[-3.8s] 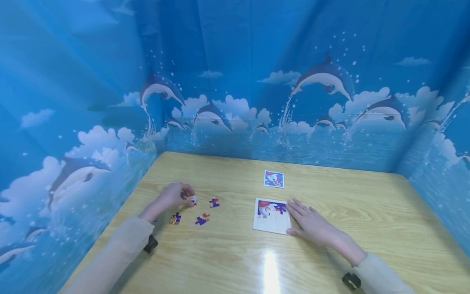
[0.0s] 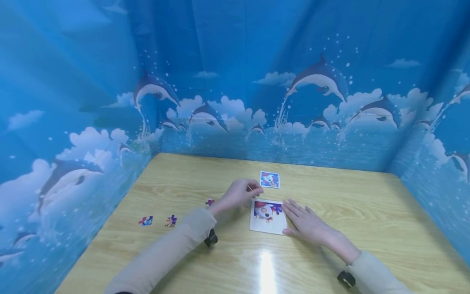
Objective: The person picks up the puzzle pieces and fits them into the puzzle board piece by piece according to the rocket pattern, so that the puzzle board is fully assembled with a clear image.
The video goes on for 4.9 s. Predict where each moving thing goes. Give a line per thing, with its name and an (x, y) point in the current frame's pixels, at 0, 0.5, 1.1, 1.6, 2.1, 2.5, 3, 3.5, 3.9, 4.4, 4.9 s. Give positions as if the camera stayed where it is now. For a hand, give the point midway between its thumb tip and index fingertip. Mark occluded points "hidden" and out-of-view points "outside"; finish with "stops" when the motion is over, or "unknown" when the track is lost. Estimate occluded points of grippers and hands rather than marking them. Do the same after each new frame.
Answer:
purple and red puzzle piece: (210, 202) (210, 202) (210, 202) (211, 203) (225, 197) (248, 194) (270, 199) (278, 210) (277, 215) stops
left hand: (262, 193) (233, 182) (210, 199) (209, 201) (225, 190) (248, 188) (268, 196) (275, 208) (275, 213) stops

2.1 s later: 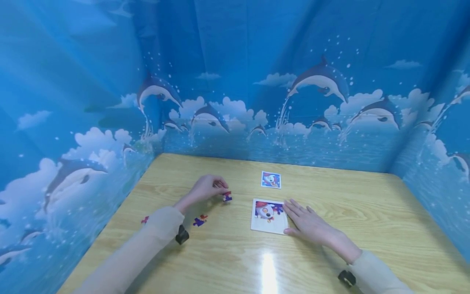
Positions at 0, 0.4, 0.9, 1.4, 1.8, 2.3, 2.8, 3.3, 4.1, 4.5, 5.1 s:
purple and red puzzle piece: (227, 197) (249, 194) (271, 198) (279, 210) (279, 214) stops
left hand: (227, 190) (249, 188) (269, 196) (276, 208) (276, 213) (277, 214) (276, 215) (273, 198) (221, 175) (189, 178) (161, 195)

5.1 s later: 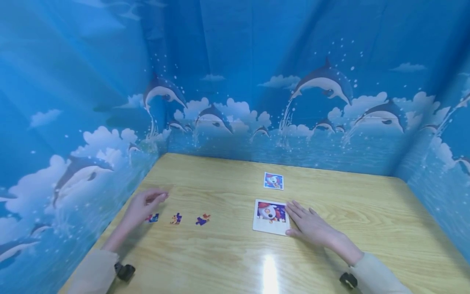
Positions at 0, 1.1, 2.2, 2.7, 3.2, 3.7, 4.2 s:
red and blue puzzle piece: (153, 218) (152, 216) (163, 205) (187, 192) (211, 193) (229, 193) (253, 203)
left hand: (165, 194) (155, 218) (165, 202) (186, 189) (209, 189) (232, 191) (252, 199)

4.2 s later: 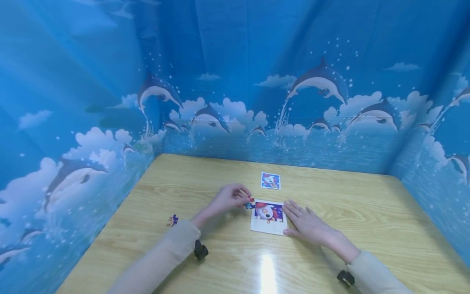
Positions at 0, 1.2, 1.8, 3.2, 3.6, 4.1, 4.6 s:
red and blue puzzle piece: (250, 203) (259, 223) stops
left hand: (250, 200) (259, 220) (261, 219) (213, 182) (189, 194) (176, 217) (172, 221)

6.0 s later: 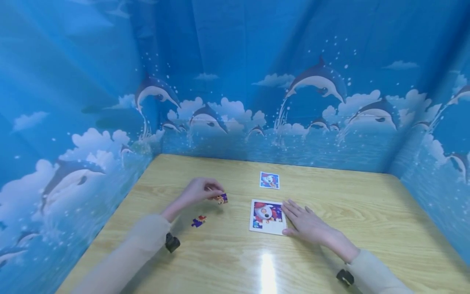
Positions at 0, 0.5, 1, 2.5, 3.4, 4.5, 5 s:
purple and yellow puzzle piece: (221, 198) (246, 200) (265, 213) (277, 224) stops
left hand: (222, 193) (248, 195) (265, 206) (277, 217) (277, 215) (278, 215) (269, 198)

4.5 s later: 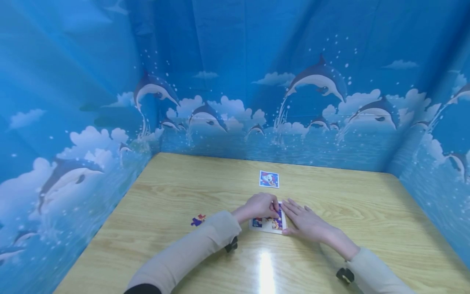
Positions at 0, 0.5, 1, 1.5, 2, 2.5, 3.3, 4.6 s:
purple and orange puzzle piece: (198, 220) (198, 220) (198, 220) (198, 220) (200, 221) (204, 221) (237, 208) (268, 223)
left hand: (277, 214) (269, 197) (229, 190) (198, 210) (195, 223) (200, 220) (235, 203) (265, 221)

